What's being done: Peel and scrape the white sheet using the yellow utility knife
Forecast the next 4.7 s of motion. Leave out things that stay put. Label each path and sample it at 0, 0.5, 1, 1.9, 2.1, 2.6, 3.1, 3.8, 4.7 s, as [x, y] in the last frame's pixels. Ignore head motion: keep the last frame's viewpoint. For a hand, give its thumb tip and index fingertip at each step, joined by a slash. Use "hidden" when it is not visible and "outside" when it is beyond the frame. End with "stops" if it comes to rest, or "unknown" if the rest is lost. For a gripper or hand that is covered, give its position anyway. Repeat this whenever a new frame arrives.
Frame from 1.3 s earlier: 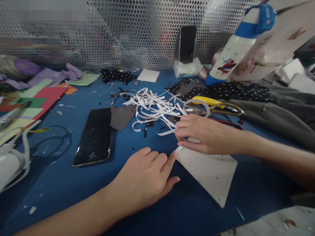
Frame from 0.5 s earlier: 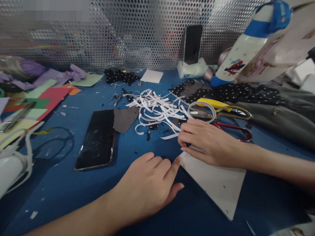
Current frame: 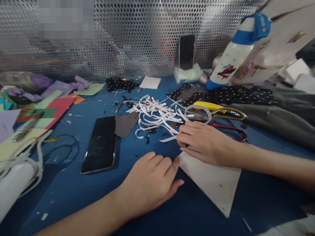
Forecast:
white square board: [213, 180] [217, 178] [212, 180] [212, 180] [214, 183] [242, 204] [259, 216] [238, 194] [250, 193]
left hand: [183, 178]/[180, 159] [186, 170]/[186, 154] [182, 160]/[182, 155] [191, 183]/[185, 170] [194, 192]/[192, 149] [206, 205]/[205, 139] outside/[201, 131] outside/[209, 146] outside/[188, 133]
right hand: [181, 147]/[185, 148] [186, 141]/[186, 144] [189, 144]/[187, 146] [192, 126]/[197, 149] [197, 122]/[195, 148] [201, 119]/[188, 134] [218, 117]/[202, 131] [208, 103]/[203, 114] [211, 104]/[210, 106]

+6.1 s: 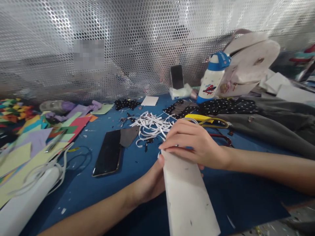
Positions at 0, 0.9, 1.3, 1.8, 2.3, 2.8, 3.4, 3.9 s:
white square board: [187, 195] [181, 208] [180, 207] [183, 207] [183, 206] [185, 207] [179, 209] [186, 210]
left hand: [163, 152]/[199, 157] [164, 151]/[215, 189] [163, 154]/[211, 192] [163, 154]/[208, 191] [165, 155]/[208, 190] [169, 157]/[210, 191] [166, 153]/[212, 199] [169, 162]/[211, 198]
right hand: [167, 149]/[161, 151] [180, 153]/[176, 153] [182, 159]/[169, 153] [177, 159]/[163, 154] [178, 154]/[165, 152] [177, 160]/[168, 159] [183, 163]/[174, 162] [181, 161]/[169, 165]

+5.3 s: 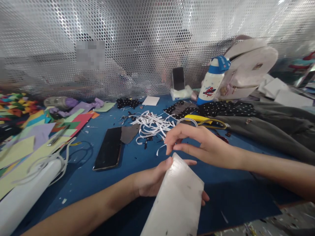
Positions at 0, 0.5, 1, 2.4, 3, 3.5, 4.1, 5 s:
white square board: [176, 200] [176, 200] [175, 200] [172, 197] [171, 196] [171, 196] [167, 191] [166, 190]
left hand: [173, 156]/[205, 173] [173, 153]/[207, 194] [174, 152]/[206, 189] [171, 148]/[207, 185] [169, 146]/[206, 178] [165, 148]/[200, 158] [158, 139]/[199, 164] [157, 141]/[198, 173]
right hand: [174, 146]/[169, 147] [176, 154]/[173, 151] [177, 153]/[173, 153] [181, 144]/[179, 152] [177, 148]/[172, 145] [181, 119]/[180, 119] [175, 146]/[181, 152] [177, 150]/[174, 149]

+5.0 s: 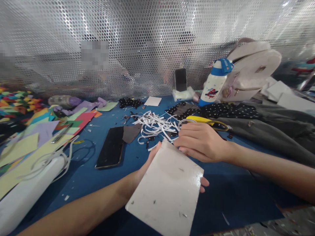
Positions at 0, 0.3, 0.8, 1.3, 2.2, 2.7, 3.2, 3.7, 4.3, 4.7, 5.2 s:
left hand: [159, 141]/[200, 174] [159, 139]/[198, 166] [162, 140]/[198, 160] [163, 141]/[203, 175] [174, 147]/[207, 166] [177, 147]/[213, 177] [177, 147]/[213, 176] [174, 150]/[209, 203] [164, 142]/[201, 169] [165, 143]/[201, 170] [164, 141]/[200, 164]
right hand: [179, 150]/[177, 149] [181, 147]/[178, 146] [182, 143]/[176, 143] [179, 142]/[173, 142] [185, 142]/[170, 144] [183, 140]/[169, 147] [184, 137]/[169, 141] [178, 157]/[170, 146] [179, 156]/[163, 143] [177, 150]/[162, 139] [176, 149]/[160, 143]

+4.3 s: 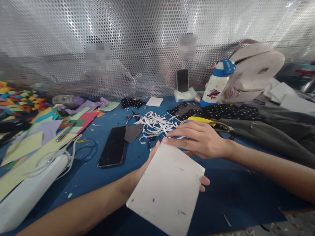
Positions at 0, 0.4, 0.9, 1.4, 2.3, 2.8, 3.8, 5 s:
white square board: [168, 187] [169, 185] [169, 187] [172, 179] [164, 171] [164, 175] stops
left hand: [165, 142]/[203, 170] [167, 142]/[203, 171] [166, 141]/[202, 165] [164, 137]/[196, 151] [146, 144]/[155, 136] [144, 139]/[148, 115] [159, 124]/[158, 120] [143, 111]/[143, 107]
right hand: [181, 156]/[165, 143] [179, 150]/[164, 139] [178, 149]/[162, 143] [181, 134]/[164, 127] [204, 141]/[195, 134] [189, 132]/[191, 134] [196, 129]/[196, 131] [196, 131]/[196, 131]

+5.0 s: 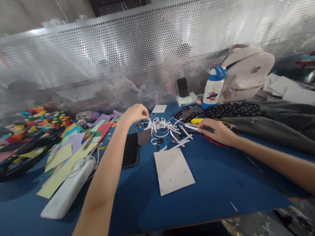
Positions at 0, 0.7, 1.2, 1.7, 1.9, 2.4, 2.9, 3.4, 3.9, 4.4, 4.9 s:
left hand: [150, 118]/[150, 115] [160, 119]/[160, 115] [173, 126]/[173, 121] [168, 118]/[168, 113] unknown
right hand: [198, 130]/[199, 131] [199, 130]/[198, 131] [199, 130]/[199, 131] [199, 130]/[199, 131] [198, 131]/[199, 132] [198, 131]/[198, 131] [198, 131]/[199, 132] [198, 131]/[199, 133] [198, 132]/[198, 133] [198, 132]/[199, 133] [201, 125]/[201, 126]

